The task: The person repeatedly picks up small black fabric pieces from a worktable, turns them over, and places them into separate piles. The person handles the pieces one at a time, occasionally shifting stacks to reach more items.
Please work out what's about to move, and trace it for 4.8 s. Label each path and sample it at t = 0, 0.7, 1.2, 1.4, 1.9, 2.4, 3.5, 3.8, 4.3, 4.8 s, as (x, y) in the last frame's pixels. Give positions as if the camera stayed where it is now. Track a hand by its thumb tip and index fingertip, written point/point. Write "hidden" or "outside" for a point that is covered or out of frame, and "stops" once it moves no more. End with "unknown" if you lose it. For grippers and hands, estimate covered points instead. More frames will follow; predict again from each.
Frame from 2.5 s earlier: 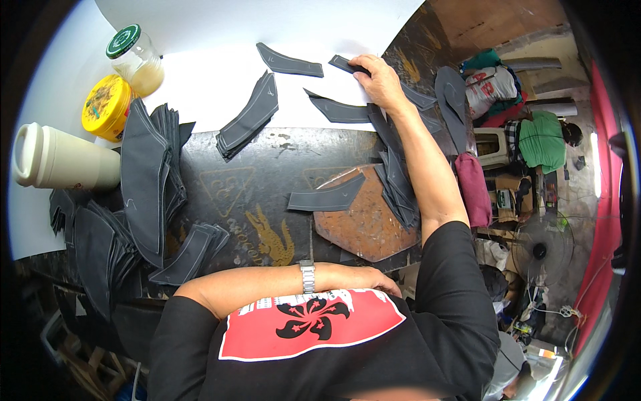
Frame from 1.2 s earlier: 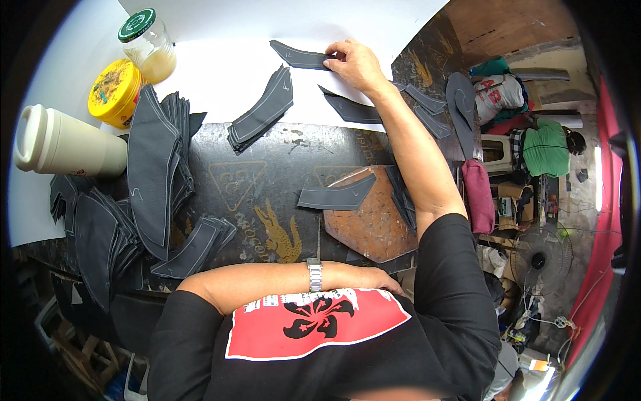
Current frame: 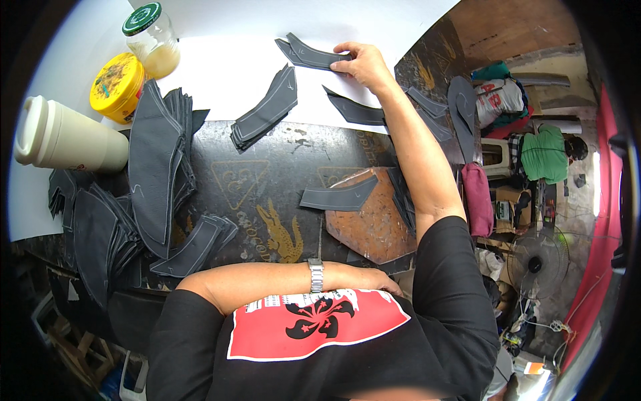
curved black fabric piece: (319, 56) (317, 54) (299, 55) stops
thin stack of black fabric pieces: hidden hidden (382, 86) (382, 86) (381, 82) (382, 82) (397, 74) (385, 81) (379, 80) (364, 65)
left hand: (388, 298)/(398, 303) (383, 302)/(399, 302) stops
right hand: (333, 65)/(334, 55) (332, 62)/(334, 53) (317, 58)/(317, 42) (347, 63)/(351, 45) (378, 91)/(384, 76) (379, 91)/(386, 76) (407, 66)/(406, 59) (392, 74)/(390, 67) (377, 85)/(380, 73) (364, 66)/(361, 47)

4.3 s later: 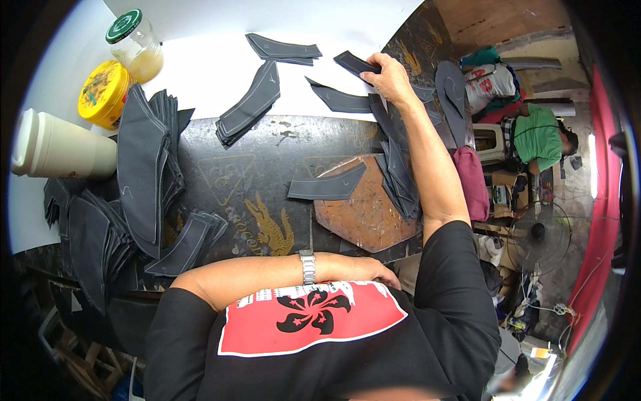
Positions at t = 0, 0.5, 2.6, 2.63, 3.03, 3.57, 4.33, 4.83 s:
thin stack of black fabric pieces: (364, 68) (347, 55) stops
stack of pointed black fabric pieces: (340, 100) (340, 100) (323, 93) (322, 93) (318, 90) (321, 88) (317, 90) (314, 91)
right hand: (362, 74)/(365, 62) (348, 56)/(343, 37) (331, 88)/(326, 83) (329, 86)/(324, 81) (330, 101)/(326, 85) (337, 86)/(337, 82) (333, 99)/(331, 94) (337, 109)/(332, 103)

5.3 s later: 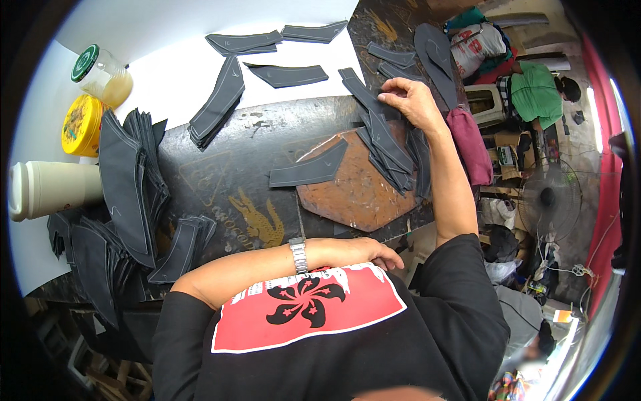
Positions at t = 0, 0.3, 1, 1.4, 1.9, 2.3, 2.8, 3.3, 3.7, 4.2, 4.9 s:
stack of pointed black fabric pieces: (286, 75) (286, 75) (286, 75) (286, 75) (286, 75) (286, 75) (286, 75) (286, 75) (284, 76) (289, 91) (300, 90)
angled black fabric piece: (363, 94) (361, 93) (372, 92) (369, 89) (363, 92) (358, 89) (349, 64) (341, 64) (353, 60) stops
right hand: (381, 97)/(384, 88) (372, 107)/(376, 98) (376, 92)/(378, 86) (374, 83)/(373, 79) (361, 100)/(372, 92) (357, 102)/(365, 89) (362, 57)/(354, 54) (353, 52)/(341, 45) (306, 82)/(290, 67) (312, 97)/(300, 82) (460, 162)/(458, 158)

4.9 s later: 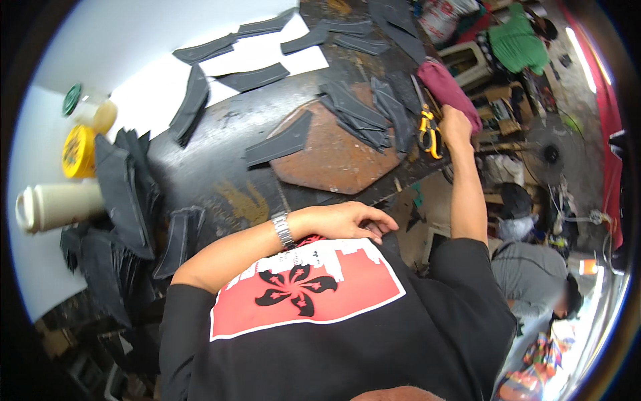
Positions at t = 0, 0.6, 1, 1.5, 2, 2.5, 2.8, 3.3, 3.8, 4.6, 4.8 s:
thin marking pen: hidden hidden (448, 91) (345, 16) (344, 24) (345, 24) (345, 24) (343, 25) (345, 24) (368, 7) (367, 9)
left hand: (379, 243)/(395, 229) (276, 85)/(277, 75) (256, 91)/(251, 73) (258, 90)/(256, 75) (261, 91)/(259, 76) (261, 92)/(259, 76) (261, 91)/(258, 76) (261, 92)/(258, 77) (259, 85)/(256, 76) (266, 88)/(261, 84) (269, 93)/(263, 85)
right hand: (446, 117)/(444, 114) (438, 104)/(439, 107) (440, 92)/(443, 90) (328, 27)/(330, 23) (327, 30)/(330, 27) (328, 29)/(330, 27) (328, 29)/(330, 26) (326, 31)/(328, 28) (327, 29)/(330, 27) (377, 7)/(374, 6) (375, 7)/(369, 9)

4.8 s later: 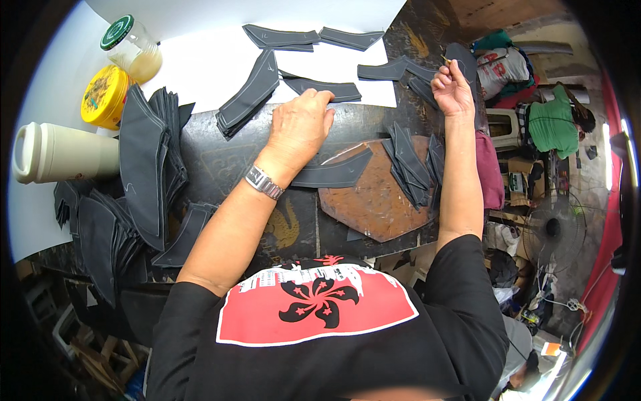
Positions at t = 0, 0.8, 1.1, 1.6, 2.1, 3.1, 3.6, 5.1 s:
thin marking pen: (446, 61) (352, 60) (305, 69) (313, 76) (357, 63) (327, 77) (336, 78) (439, 91)
left hand: (332, 111)/(329, 100) (340, 121)/(336, 100) (340, 122)/(332, 115) (339, 122)/(336, 110) (340, 122)/(341, 101) (336, 121)/(334, 104) (329, 100)/(327, 79) (324, 100)/(329, 64)
right hand: (454, 62)/(448, 62) (342, 62)/(336, 68) (317, 76)/(310, 71) (315, 83)/(314, 77) (349, 79)/(349, 74) (328, 92)/(325, 79) (338, 94)/(335, 83) (431, 107)/(436, 94)

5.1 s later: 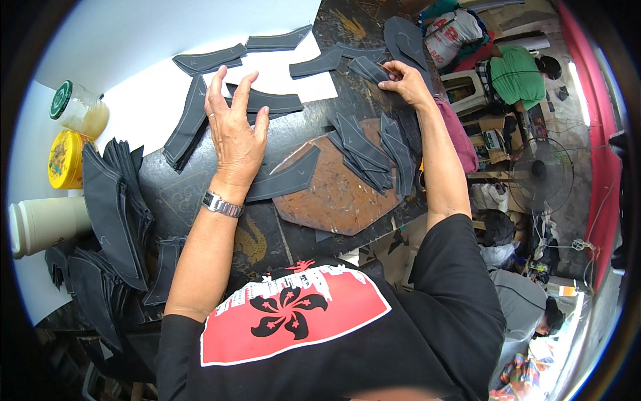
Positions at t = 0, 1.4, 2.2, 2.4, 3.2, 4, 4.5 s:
thin marking pen: (385, 68) (383, 72) (366, 48) (366, 44) (386, 52) hidden hidden
small black fabric piece: (371, 70) (378, 81) (391, 87) (391, 87) (391, 87) (388, 93) (376, 90)
small black fabric piece: (361, 52) (361, 52) (357, 53) (358, 51) (381, 65) (376, 70) (376, 70)
left hand: (262, 109)/(256, 73) (269, 115)/(270, 91) (268, 112)/(267, 83) (268, 111)/(268, 84) (271, 112)/(273, 93) (270, 97)/(274, 81) (122, 68)/(117, 31)
right hand: (380, 86)/(383, 72) (382, 89)/(385, 80) (365, 64)/(361, 47) (365, 63)/(366, 49) (389, 64)/(383, 56) (388, 102)/(387, 85) (383, 101)/(378, 81)

